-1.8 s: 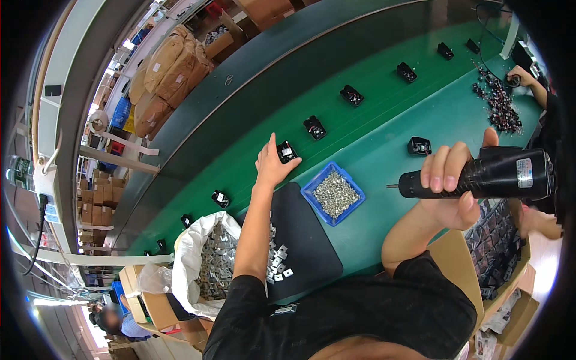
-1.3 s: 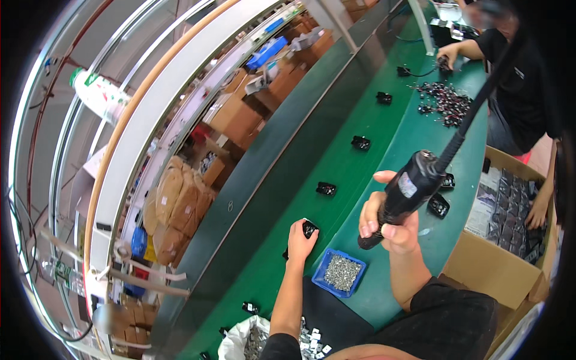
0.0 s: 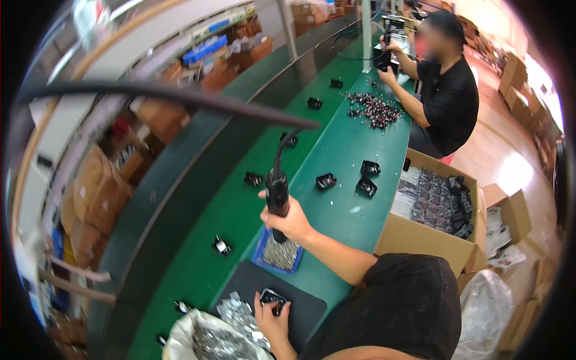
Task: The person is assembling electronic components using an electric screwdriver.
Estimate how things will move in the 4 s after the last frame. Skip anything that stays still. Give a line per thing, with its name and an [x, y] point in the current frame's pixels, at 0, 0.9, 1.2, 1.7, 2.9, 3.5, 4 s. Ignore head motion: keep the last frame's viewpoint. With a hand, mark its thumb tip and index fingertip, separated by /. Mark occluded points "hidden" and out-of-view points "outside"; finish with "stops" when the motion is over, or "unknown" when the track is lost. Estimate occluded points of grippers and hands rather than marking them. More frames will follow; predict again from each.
black electric screwdriver: [277, 202] [298, 203] [303, 203] [303, 206] [301, 254] [294, 267] [285, 272]
black plastic housing: [273, 301] [259, 304] stops
small square metal plate: hidden hidden [270, 322] [275, 309] [270, 300] [270, 300] hidden
left hand: [289, 305]/[275, 307] [275, 320]/[265, 318] [275, 321]/[269, 321] [276, 312]/[270, 313] [296, 293]/[286, 285] [299, 298]/[290, 296] [298, 298]/[289, 294]
right hand: [263, 218]/[261, 195] [288, 203]/[284, 178] [293, 200]/[289, 177] [295, 205]/[290, 182] [314, 243]/[285, 218] [312, 265]/[282, 241] [299, 282]/[267, 239]

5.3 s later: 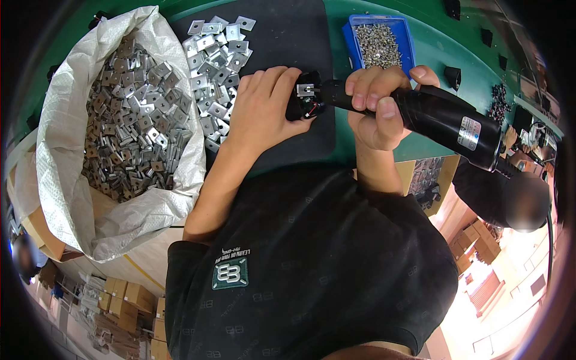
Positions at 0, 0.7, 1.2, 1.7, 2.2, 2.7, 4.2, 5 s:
black electric screwdriver: [414, 112] [411, 120] [406, 103] [492, 133] [517, 205] [530, 207] [524, 156] [462, 69]
black plastic housing: [306, 95] [306, 93] [305, 96] [310, 93] [356, 33] outside stops
black plastic housing: hidden hidden hidden hidden outside outside [299, 99] [304, 99]
small square metal plate: [305, 90] [307, 87] [308, 88] [311, 84] [334, 26] outside outside hidden
left hand: [305, 114]/[299, 73] [308, 112]/[301, 69] [311, 111]/[303, 70] [309, 108]/[305, 67] [333, 65]/outside outside [304, 123]/[297, 113] [240, 68]/[231, 60]
right hand: [378, 97]/[422, 65] [362, 109]/[402, 79] [362, 116]/[389, 61] unknown

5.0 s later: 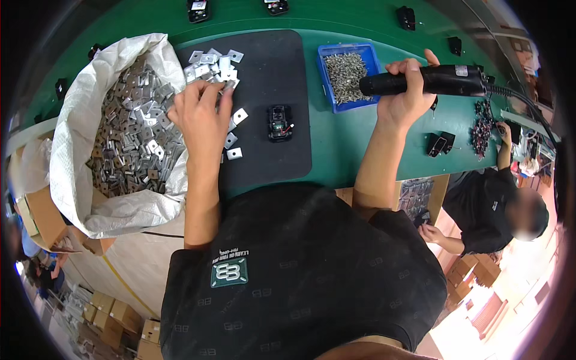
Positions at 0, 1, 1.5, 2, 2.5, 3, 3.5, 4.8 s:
black electric screwdriver: [425, 81] [430, 86] [431, 93] [434, 97] [437, 105] [436, 150] [429, 163] [388, 130]
small square metal plate: [224, 89] [265, 106] [282, 118] stops
left hand: [230, 95]/[223, 87] [260, 114]/[254, 107] [275, 126]/[271, 119] [274, 124]/[269, 120] [272, 120]/[269, 97] [317, 144]/[315, 120] [314, 142]/[316, 129] [283, 146]/[279, 93]
right hand: [412, 64]/[427, 52] [420, 66]/[438, 56] [426, 76]/[444, 64] [430, 80]/[448, 68] [443, 95]/[457, 77] [462, 175]/[485, 122] [452, 199]/[483, 147] [396, 155]/[422, 82]

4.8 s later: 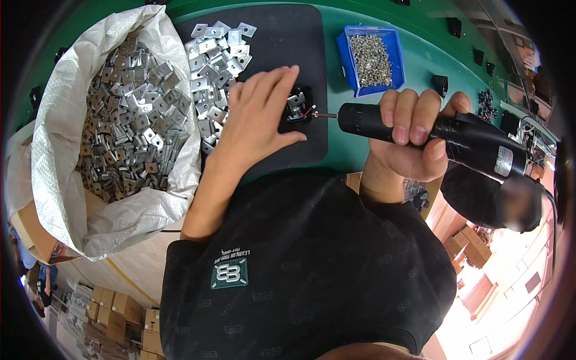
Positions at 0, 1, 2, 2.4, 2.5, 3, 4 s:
black electric screwdriver: [432, 130] [397, 101] [406, 114] [518, 173] [533, 183] [522, 164] [522, 146]
black plastic housing: [299, 104] [299, 110] [301, 107] [296, 82] [303, 48] outside outside
black plastic housing: outside outside outside outside outside outside [309, 29]
small square metal plate: [296, 101] [302, 102] [299, 101] [295, 78] [301, 44] outside outside
left hand: [297, 130]/[296, 74] [307, 133]/[305, 87] [306, 129]/[303, 85] [304, 102]/[290, 57] [313, 69]/[296, 20] [328, 5]/outside [311, 50]/outside
right hand: [440, 158]/[466, 88] [361, 102]/[397, 55] [357, 140]/[388, 70] [508, 213]/[547, 180] [521, 207]/[553, 168] [518, 185]/[528, 125] [525, 164]/[529, 107]

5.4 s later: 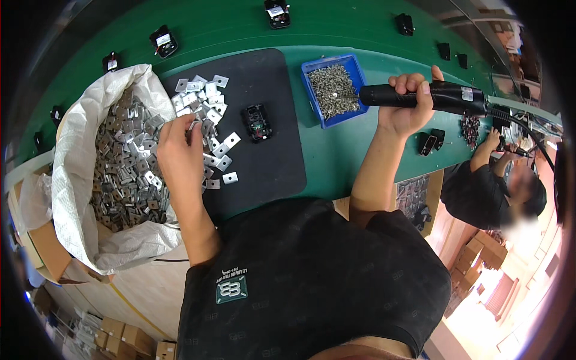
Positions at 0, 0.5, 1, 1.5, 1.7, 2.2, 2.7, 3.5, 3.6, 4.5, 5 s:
black electric screwdriver: [425, 96] [423, 101] [420, 112] [425, 123] [423, 130] [419, 156] [413, 159] [368, 123] [360, 120] [345, 120] [342, 131]
black plastic housing: [256, 122] [256, 122] [256, 122] [261, 131] [259, 119] [259, 119] [259, 119] [263, 134] [263, 134] [268, 135] [268, 135]
small square metal plate: [193, 125] [250, 122] [257, 117] [260, 127] [263, 128] hidden hidden [262, 129] stops
left hand: [196, 125]/[191, 117] [247, 129]/[239, 124] [253, 125]/[247, 124] [256, 131]/[251, 111] [253, 136]/[250, 115] [315, 162]/[306, 144] [313, 160]/[299, 154] [269, 158]/[259, 109] [267, 154]/[260, 111] [270, 151]/[264, 110] [272, 151]/[267, 112]
right hand: [424, 87]/[435, 68] [427, 94]/[437, 72] [427, 108]/[439, 81] [438, 127]/[450, 88] [439, 135]/[451, 92] [449, 179]/[468, 124] [440, 195]/[459, 130] [353, 127]/[376, 78] [338, 120]/[364, 79] [316, 116]/[343, 80] [306, 134]/[337, 98]

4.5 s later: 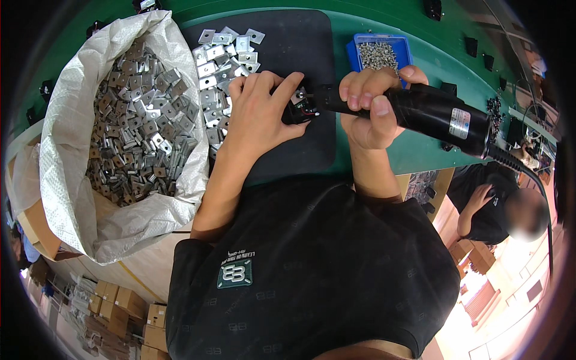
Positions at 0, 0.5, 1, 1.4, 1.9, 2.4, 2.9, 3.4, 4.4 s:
black electric screwdriver: [405, 109] [403, 121] [394, 142] [377, 134] [388, 120] [453, 212] [432, 116] [337, 133] [372, 108]
black plastic housing: [301, 104] [302, 105] [301, 104] [304, 100] [301, 105] [301, 94] [276, 66] outside outside
black plastic housing: [433, 9] [433, 9] [433, 9] [433, 9] [433, 9] [433, 9] [433, 9] [433, 9] [329, 45]
small square metal plate: [299, 96] [300, 96] [302, 92] [302, 91] [302, 90] [303, 89] [282, 61] outside outside
left hand: [299, 121]/[300, 77] [302, 122]/[304, 79] [301, 122]/[304, 79] [308, 118]/[308, 79] [302, 123]/[301, 80] [302, 109]/[304, 70] [296, 84]/[268, 39] outside [314, 61]/[303, 9]
right hand: [375, 97]/[408, 66] [361, 116]/[403, 84] [342, 133]/[379, 110] [341, 140]/[373, 110] [343, 130]/[360, 74] [436, 192]/[472, 174] [408, 122]/[419, 94] [341, 176]/[332, 144] [358, 143]/[353, 105]

